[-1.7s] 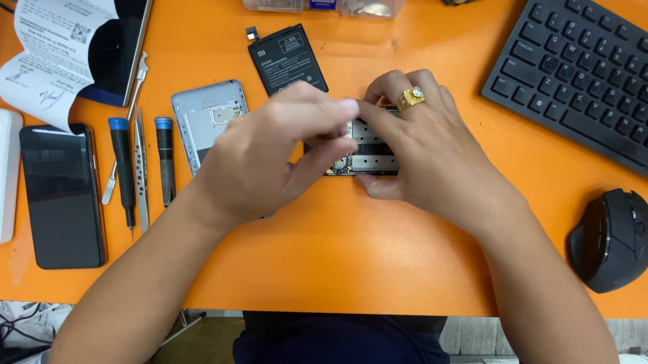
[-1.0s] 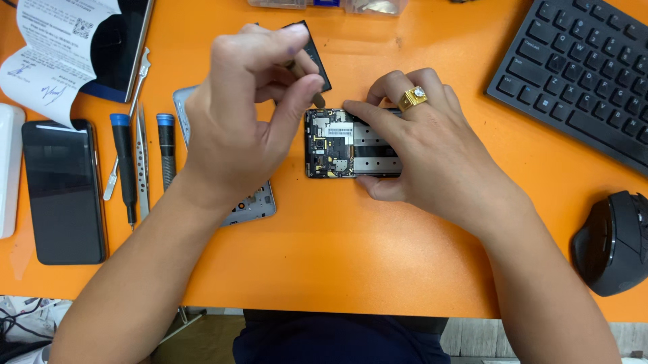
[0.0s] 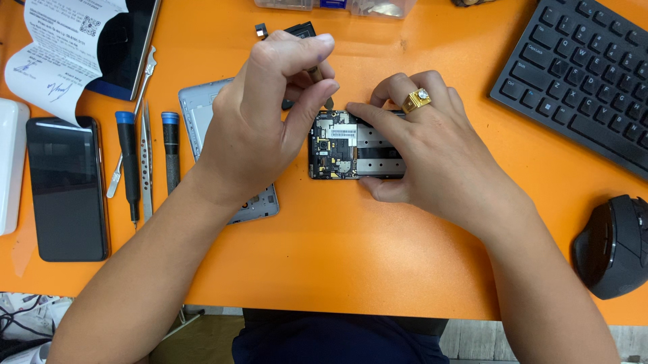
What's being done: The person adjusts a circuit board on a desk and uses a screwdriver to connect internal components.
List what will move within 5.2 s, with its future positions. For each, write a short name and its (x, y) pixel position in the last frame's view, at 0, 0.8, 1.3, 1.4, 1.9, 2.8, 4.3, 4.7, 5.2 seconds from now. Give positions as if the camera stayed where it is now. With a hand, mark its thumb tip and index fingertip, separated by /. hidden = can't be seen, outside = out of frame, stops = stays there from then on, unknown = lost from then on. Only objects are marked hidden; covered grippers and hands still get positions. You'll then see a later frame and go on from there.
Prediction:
brown-gold precision screwdriver: (318, 79) (334, 85) (331, 93) (331, 84) (336, 93) (347, 77) (311, 28) (287, 44) outside
opened phone chassis with circuit board: (372, 146) (366, 146) (364, 148) (364, 147) (368, 147) (396, 163) (379, 196) (379, 196) (356, 161)
left hand: (329, 84)/(325, 50) (345, 93)/(354, 71) (336, 88)/(353, 71) (347, 94)/(352, 68) (340, 90)/(358, 70) (348, 108)/(373, 55) (322, 78)/outside (304, 90)/outside outside

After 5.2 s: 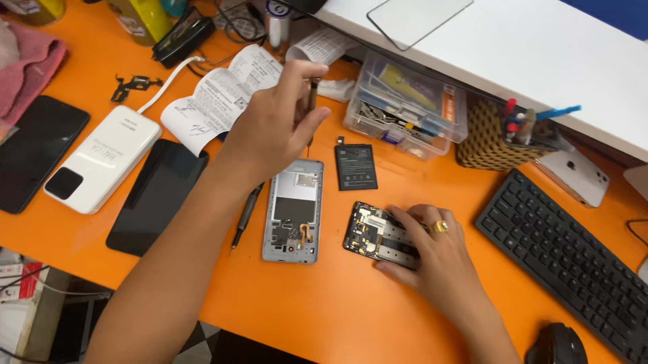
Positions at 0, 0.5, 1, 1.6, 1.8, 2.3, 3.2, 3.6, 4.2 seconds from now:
brown-gold precision screwdriver: (312, 102) (339, 120) (343, 134) (348, 136) (322, 113) (326, 116) (374, 159) (385, 178) (391, 185)
opened phone chassis with circuit board: (388, 238) (390, 250) (394, 253) (390, 259) (383, 260) (382, 267) (403, 243) (411, 241) (404, 243)
left hand: (329, 116)/(327, 79) (348, 136)/(353, 101) (351, 144)/(352, 111) (356, 147)/(358, 117) (337, 122)/(336, 89) (336, 125)/(337, 94) (393, 159)/(364, 133) (402, 186)/(373, 156) (406, 196)/(381, 161)
right hand: (379, 268)/(392, 213) (374, 287)/(389, 229) (372, 298)/(388, 231) (373, 299)/(384, 236) (372, 297)/(380, 234) (383, 273)/(388, 233) (391, 246)/(410, 216) (390, 236)/(403, 235) (396, 231)/(404, 234)

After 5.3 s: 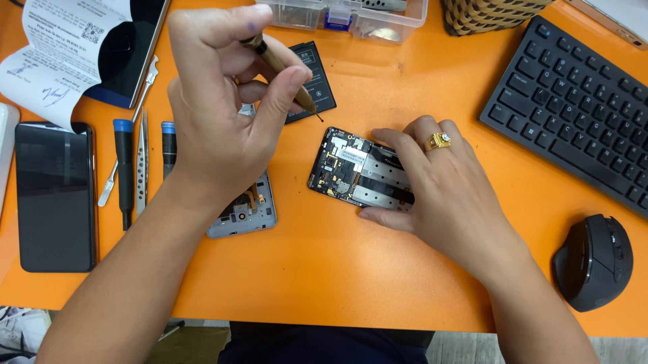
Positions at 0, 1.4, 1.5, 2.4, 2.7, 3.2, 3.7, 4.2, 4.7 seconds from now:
brown-gold precision screwdriver: (279, 70) (372, 153) (372, 154) hidden hidden hidden hidden hidden hidden
opened phone chassis with circuit board: (369, 176) (381, 179) stops
left hand: (300, 71)/(259, 29) (375, 171)/(374, 143) (375, 170)/(375, 144) (375, 172)/(402, 157) (374, 167)/(399, 158) (375, 169)/(402, 163) (387, 186)/(414, 174) (373, 170)/(405, 162) (381, 174)/(400, 159)
right hand: (364, 220)/(376, 140) (358, 212)/(381, 140) stops

